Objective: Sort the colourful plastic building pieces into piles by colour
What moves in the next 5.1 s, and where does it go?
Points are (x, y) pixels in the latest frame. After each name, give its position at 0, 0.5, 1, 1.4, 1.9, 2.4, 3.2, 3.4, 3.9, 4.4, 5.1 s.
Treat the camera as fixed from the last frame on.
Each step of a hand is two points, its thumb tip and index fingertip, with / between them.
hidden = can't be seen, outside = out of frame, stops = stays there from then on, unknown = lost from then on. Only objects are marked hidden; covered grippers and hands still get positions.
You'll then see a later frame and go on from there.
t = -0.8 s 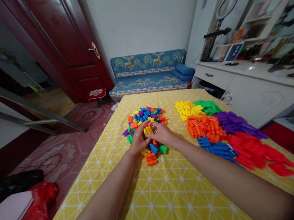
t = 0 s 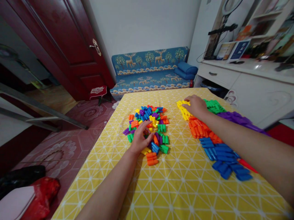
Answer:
green building piece: (162, 128) (163, 128) (169, 129) (174, 124) (215, 103) hidden hidden hidden hidden hidden hidden
purple building piece: hidden hidden (163, 123) (163, 123) (163, 123) (163, 122) (199, 114) (240, 116) (248, 124) hidden hidden
blue building piece: (155, 148) (155, 148) (155, 148) (155, 148) (155, 148) (155, 148) (155, 148) (155, 148) (155, 148) (155, 148) (166, 134)
left hand: (154, 133)/(152, 123) (153, 132)/(154, 128) (153, 132)/(154, 128) (152, 132)/(153, 128) (152, 131)/(154, 127) (152, 131)/(153, 128) (151, 131)/(153, 128) (152, 131)/(153, 128) (152, 131)/(153, 128) (150, 130)/(152, 128) (154, 135)/(157, 128)
right hand: (182, 107)/(184, 103) (165, 129)/(161, 124) (168, 132)/(166, 125) (177, 125)/(173, 121) (209, 100)/(219, 103) (167, 123)/(161, 120) (200, 115)/(199, 111) (243, 114)/(242, 115) (245, 121)/(242, 122) (151, 154)/(150, 136) (166, 134)/(164, 129)

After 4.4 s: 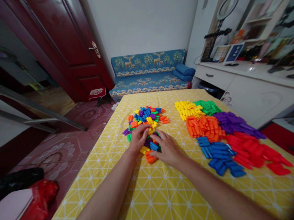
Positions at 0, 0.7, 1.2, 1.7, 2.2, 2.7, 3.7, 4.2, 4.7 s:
blue building piece: (154, 146) (164, 133) (165, 135) (165, 135) (170, 137) (170, 137) (170, 137) (170, 137) (191, 142)
purple building pieces: hidden hidden hidden (154, 134) (159, 131) (158, 131) (230, 113) hidden hidden
left hand: (149, 130)/(151, 128) (153, 135)/(156, 128) (155, 137)/(158, 131) (153, 138)/(157, 132) (153, 133)/(156, 129) (155, 134)/(155, 127) (152, 130)/(155, 128) (152, 131)/(156, 132) (152, 130)/(156, 132)
right hand: (151, 153)/(149, 136) (165, 134)/(162, 129) (161, 135)/(161, 129) (162, 135)/(161, 130) (163, 131)/(163, 129) (159, 134)/(155, 127) (230, 103)/(230, 108) (176, 138)/(167, 131) (191, 142)/(185, 135)

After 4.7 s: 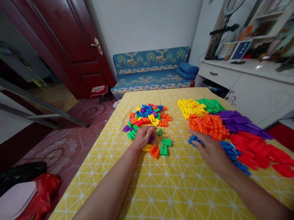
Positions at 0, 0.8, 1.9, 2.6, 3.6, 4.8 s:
blue building piece: (194, 140) (205, 140) hidden hidden hidden hidden
purple building pieces: (152, 139) (152, 139) (154, 142) (155, 135) (161, 134) (231, 114)
left hand: (153, 127)/(158, 130) (137, 122)/(141, 122) (145, 143)/(147, 134) (153, 134)/(151, 133) (158, 136)/(156, 132) (156, 136)/(156, 131)
right hand: (194, 140)/(188, 133) (162, 141)/(164, 128) (160, 147)/(155, 139) (161, 137)/(159, 133) (162, 134)/(160, 131) (234, 114)/(232, 109)

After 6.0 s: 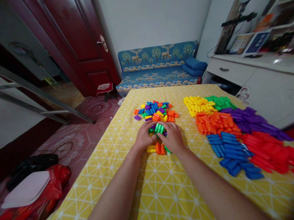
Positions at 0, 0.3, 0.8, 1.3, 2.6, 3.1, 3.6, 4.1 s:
bunch of green building pieces: (159, 128) (159, 129) (206, 95) (220, 100) hidden hidden hidden hidden
green building pieces: (171, 138) (171, 138) (171, 138) (171, 138) (172, 131) (171, 131) (167, 129) (169, 130)
green building piece: hidden hidden (159, 136) (159, 136) (160, 135) (162, 133) (157, 131) (154, 126)
left hand: (154, 135)/(157, 123) (150, 131)/(152, 124) (156, 132)/(154, 123) (156, 132)/(153, 122) (160, 139)/(163, 128) (163, 136)/(163, 130) (161, 133)/(163, 129) (158, 128)/(158, 120)
right hand: (159, 133)/(157, 123) (157, 133)/(158, 123) (200, 100)/(205, 93) (211, 95)/(222, 97) (174, 134)/(170, 127) (174, 128)/(174, 124) (168, 134)/(166, 125) (167, 132)/(168, 128)

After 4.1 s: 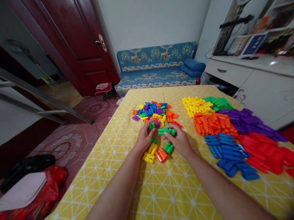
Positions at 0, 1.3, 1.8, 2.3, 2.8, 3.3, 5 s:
green building pieces: (167, 131) (218, 102) hidden hidden hidden hidden hidden
green building piece: (152, 126) (153, 125) (160, 130) (168, 130) (163, 133) hidden hidden
handful of green building pieces: (169, 148) (169, 148) (169, 148) (169, 148) (166, 141) (164, 136) (225, 94)
left hand: (156, 129)/(156, 121) (155, 130)/(154, 120) (161, 133)/(161, 130) (149, 145)/(156, 137) (151, 136)/(156, 130) (151, 127)/(151, 126) (156, 137)/(159, 127)

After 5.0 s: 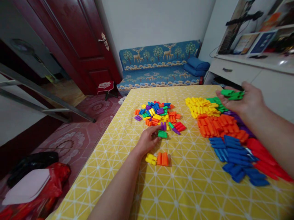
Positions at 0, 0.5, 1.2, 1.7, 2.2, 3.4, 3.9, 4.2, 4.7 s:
handful of green building pieces: (232, 95) (230, 104) hidden hidden hidden hidden hidden hidden hidden
bunch of orange building pieces: hidden hidden hidden (156, 125) (157, 130) (196, 112) (215, 115) (217, 112) (227, 104)
left hand: (159, 138)/(162, 127) (160, 137)/(162, 127) (152, 138)/(161, 131) (149, 134)/(154, 121) (155, 134)/(157, 123) (155, 130)/(157, 125) stops
right hand: (241, 86)/(227, 93) (236, 88)/(234, 96) (183, 109)/(182, 103) (165, 126)/(164, 118) (163, 134)/(158, 124) (197, 112)/(197, 108) (215, 112)/(216, 111) (221, 105)/(222, 107) (228, 108)/(228, 102)

